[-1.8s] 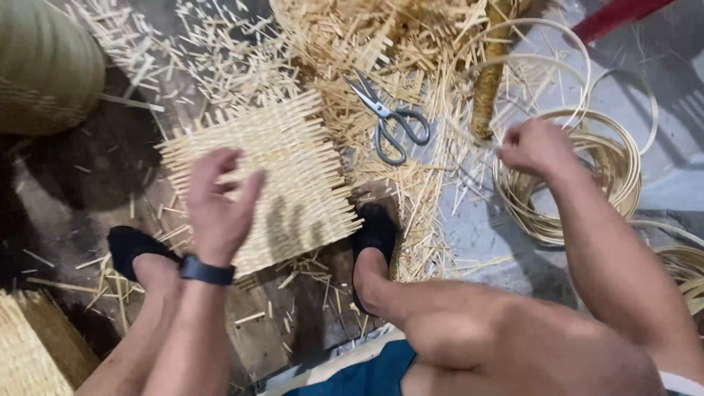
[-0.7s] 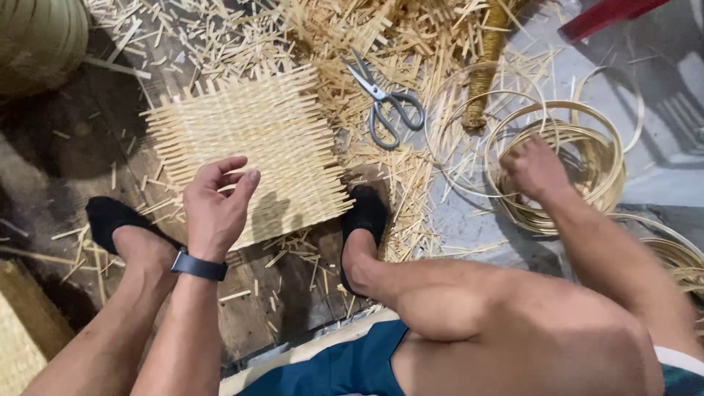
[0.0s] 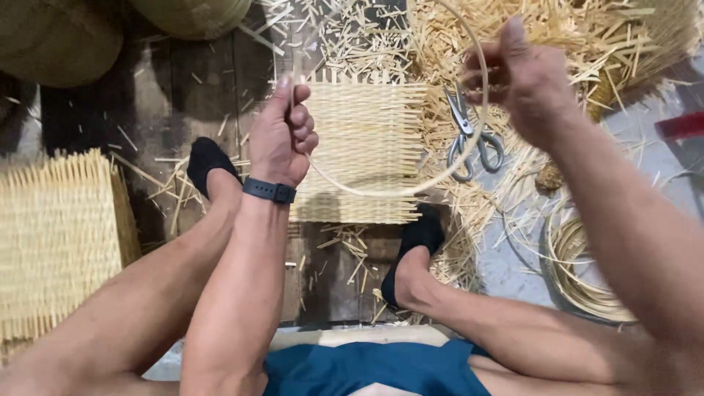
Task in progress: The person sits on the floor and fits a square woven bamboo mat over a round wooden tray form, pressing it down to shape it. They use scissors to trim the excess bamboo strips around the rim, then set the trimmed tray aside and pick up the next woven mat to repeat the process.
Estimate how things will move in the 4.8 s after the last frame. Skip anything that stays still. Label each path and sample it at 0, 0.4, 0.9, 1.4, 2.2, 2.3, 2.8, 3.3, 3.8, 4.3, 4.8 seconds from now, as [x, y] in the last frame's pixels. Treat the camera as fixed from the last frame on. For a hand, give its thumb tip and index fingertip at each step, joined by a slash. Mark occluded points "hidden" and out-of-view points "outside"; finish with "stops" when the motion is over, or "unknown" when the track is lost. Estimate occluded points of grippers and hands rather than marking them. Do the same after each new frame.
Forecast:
bamboo hoop: [392, 93] [404, 65] [413, 201] [428, 207] [376, 134] [372, 137] [345, 150] [346, 153] [347, 159] [350, 162] [356, 154]
left hand: [281, 79]/[304, 96] [284, 91]/[317, 94] [340, 119]/[352, 134] [337, 96]/[364, 148] [288, 85]/[286, 111] [282, 91]/[283, 115] [285, 145]/[281, 144] [288, 158]/[284, 149] [289, 163]/[286, 157] [294, 168]/[287, 163] [341, 101]/[330, 111]
right hand: [494, 33]/[478, 49] [498, 59]/[476, 95] [358, 150]/[363, 131] [362, 150]/[359, 140] [479, 101]/[477, 146] [471, 104]/[469, 146] [400, 140]/[407, 130] [401, 136]/[406, 131] [399, 138]/[404, 133] [400, 143]/[409, 142] [328, 221]/[323, 179]

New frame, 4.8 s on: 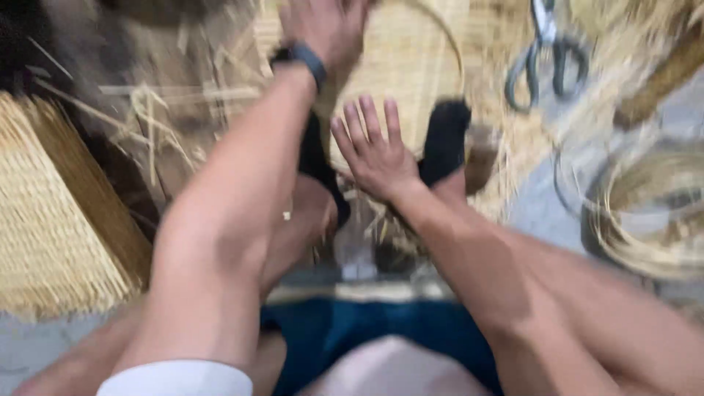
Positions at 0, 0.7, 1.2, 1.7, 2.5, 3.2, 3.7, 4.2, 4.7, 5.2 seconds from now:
woven bamboo mat: [380, 77] [390, 86] [379, 82] [379, 74] [423, 5] [405, 55] [399, 74] [392, 65] [397, 69] [411, 75]
bamboo hoop: [385, 82] [386, 92] [375, 88] [377, 82] outside [382, 60] [382, 78] [376, 69] [382, 73] [393, 78]
round wooden tray form: hidden hidden hidden hidden hidden [383, 61] [382, 77] [377, 69] [382, 70] [394, 75]
grey-handled scissors: [547, 35] [547, 35] [547, 35] [547, 35] [547, 35] [530, 51] [510, 113] [492, 72] [475, 106] [484, 70]
left hand: outside/[352, 7] outside/[369, 10] outside/[363, 5] [318, 8]/[304, 10] outside [404, 73]/outside [413, 85]/[388, 22] [397, 105]/[410, 37] [418, 76]/[334, 42] [420, 87]/[351, 40]
right hand: [340, 172]/[336, 119] [407, 5]/[406, 19] [432, 2]/[426, 41] outside [680, 52]/[674, 86] [501, 106]/[504, 98] [491, 138]/[524, 112] [469, 103]/[479, 127] [460, 129]/[494, 120] [472, 97]/[515, 79]

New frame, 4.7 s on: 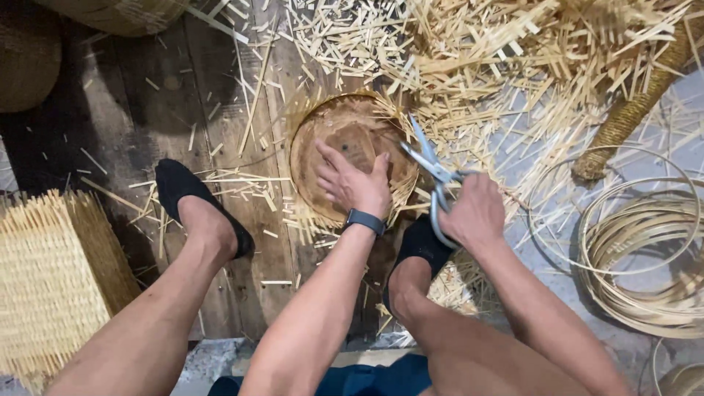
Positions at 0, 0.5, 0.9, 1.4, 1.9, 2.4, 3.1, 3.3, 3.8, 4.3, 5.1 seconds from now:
woven bamboo mat: [354, 160] [365, 162] [364, 163] [364, 165] [365, 166] [361, 168] [364, 177] [356, 177] [350, 171] [363, 192] [358, 178]
bamboo hoop: [354, 160] [365, 162] [364, 163] [365, 165] [366, 167] [361, 168] [364, 177] [356, 177] [350, 171] [363, 192] [358, 178]
round wooden tray form: [354, 157] [365, 159] [365, 161] [367, 164] [368, 167] [363, 170] [366, 180] [359, 178] [351, 170] [364, 191] [360, 178]
grey-handled scissors: [442, 176] [441, 147] [435, 128] [447, 133] [439, 126] [432, 125] [425, 132] [435, 134] [435, 131] [423, 139] [430, 135]
left hand: [386, 158]/[312, 142] [391, 165]/[325, 139] [390, 174]/[332, 129] [383, 193]/[360, 122] [373, 202]/[379, 130] [360, 205]/[390, 152] [377, 223]/[389, 178] [363, 227]/[383, 185] [375, 191]/[308, 157] [376, 211]/[343, 149] [360, 207]/[369, 151]
right hand: [436, 196]/[468, 185] [440, 168]/[476, 150] [457, 147]/[472, 135] [474, 145]/[487, 138] [446, 137]/[477, 120] [456, 137]/[467, 128] [441, 144]/[461, 127] [461, 146]/[469, 133] [436, 145]/[468, 120] [447, 159]/[456, 135] [453, 152]/[460, 132]

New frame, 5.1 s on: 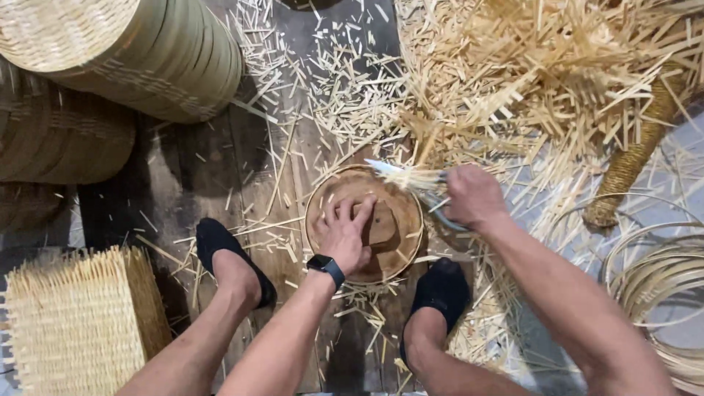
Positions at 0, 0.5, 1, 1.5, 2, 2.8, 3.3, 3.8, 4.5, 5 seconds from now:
woven bamboo mat: [364, 223] [361, 224] [360, 225] [377, 253] [370, 257] [370, 244] [366, 241] [371, 225] [376, 181] [381, 180]
bamboo hoop: [364, 223] [361, 224] [360, 225] [377, 253] [370, 257] [370, 244] [366, 241] [371, 225] [376, 181] [381, 180]
round wooden tray form: [366, 223] [363, 224] [362, 225] [379, 253] [377, 257] [368, 244] [365, 239] [369, 223] [390, 190] [392, 189]
grey-handled scissors: [427, 183] [433, 187] [453, 171] [493, 170] stops
left hand: [367, 251]/[373, 199] [380, 259]/[382, 210] [374, 267]/[382, 217] [394, 198]/[385, 185] [397, 200]/[387, 193] [313, 205]/[310, 202] [315, 250]/[318, 256] [357, 268]/[358, 258] [347, 201]/[342, 174] [343, 178]/[341, 162]
right hand: [453, 198]/[459, 180] [445, 203]/[461, 200] [460, 189]/[475, 184] [420, 222]/[422, 218] [418, 226]/[424, 224] [425, 224]/[418, 224] [416, 243]/[416, 242] [410, 249]/[409, 252] [370, 209]/[411, 177] [376, 204]/[414, 175]

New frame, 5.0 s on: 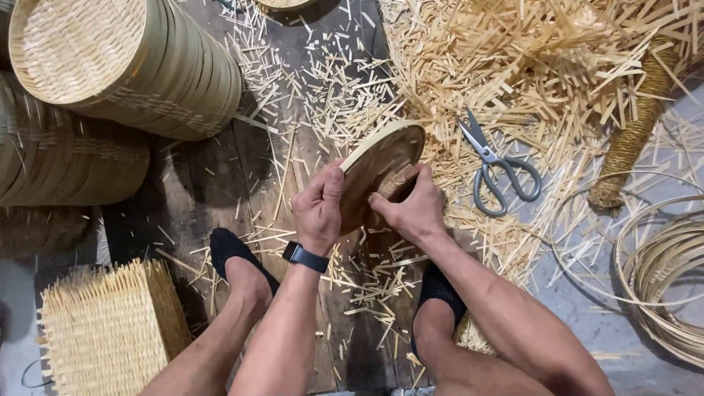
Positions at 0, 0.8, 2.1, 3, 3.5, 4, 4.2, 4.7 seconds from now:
woven bamboo mat: [376, 174] [280, 199] [92, 48] [63, 51] hidden hidden hidden hidden
bamboo hoop: [376, 174] [280, 199] [92, 48] [63, 51] hidden hidden hidden hidden
round wooden tray form: [387, 181] [385, 197] [360, 196] [360, 196] [360, 196] hidden hidden hidden
woven bamboo mat: [101, 333] [101, 333] [101, 333] [101, 333] [83, 365] [355, 203] [373, 190] [374, 188]
left hand: [338, 174]/[337, 161] [194, 204]/[227, 203] [105, 85]/[128, 83] [103, 130]/[41, 93] [132, 316]/[124, 323] [384, 279]/[392, 249] [377, 243]/[372, 220] [318, 210]/[314, 206]
right hand: [374, 198]/[410, 168] [428, 207]/[412, 192] [421, 251]/[420, 244] [424, 248]/[424, 241] [421, 244]/[423, 236] [458, 193]/[442, 194] [440, 193]/[443, 183] [478, 196]/[490, 182]

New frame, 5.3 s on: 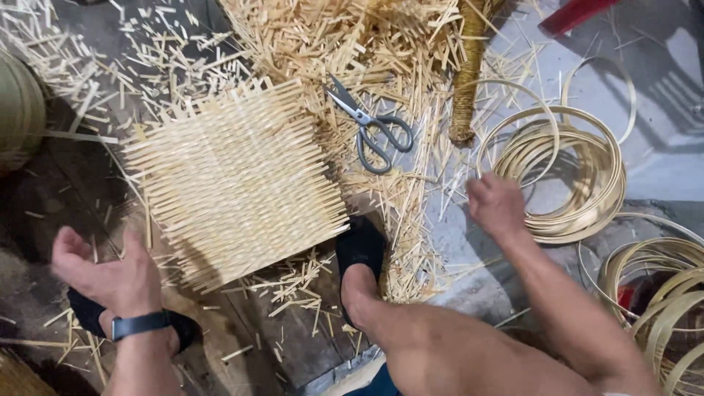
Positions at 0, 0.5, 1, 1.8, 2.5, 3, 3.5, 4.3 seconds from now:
bamboo hoop: [517, 134] hidden hidden outside [245, 230] [248, 201] [214, 213] [254, 200]
left hand: [138, 227]/[76, 231] [275, 194]/[285, 169] [159, 183]/[203, 249] [73, 195]/[95, 230] [196, 217]/[189, 215] [200, 202]/[189, 207] [190, 213]/[181, 212] [207, 198]/[199, 206]
right hand: [467, 193]/[468, 192] [257, 160]/[281, 128] [199, 262]/[202, 248] [307, 108]/[318, 153] [310, 159]/[307, 151] [319, 148]/[319, 146] [295, 151]/[297, 142] [311, 147]/[318, 142]

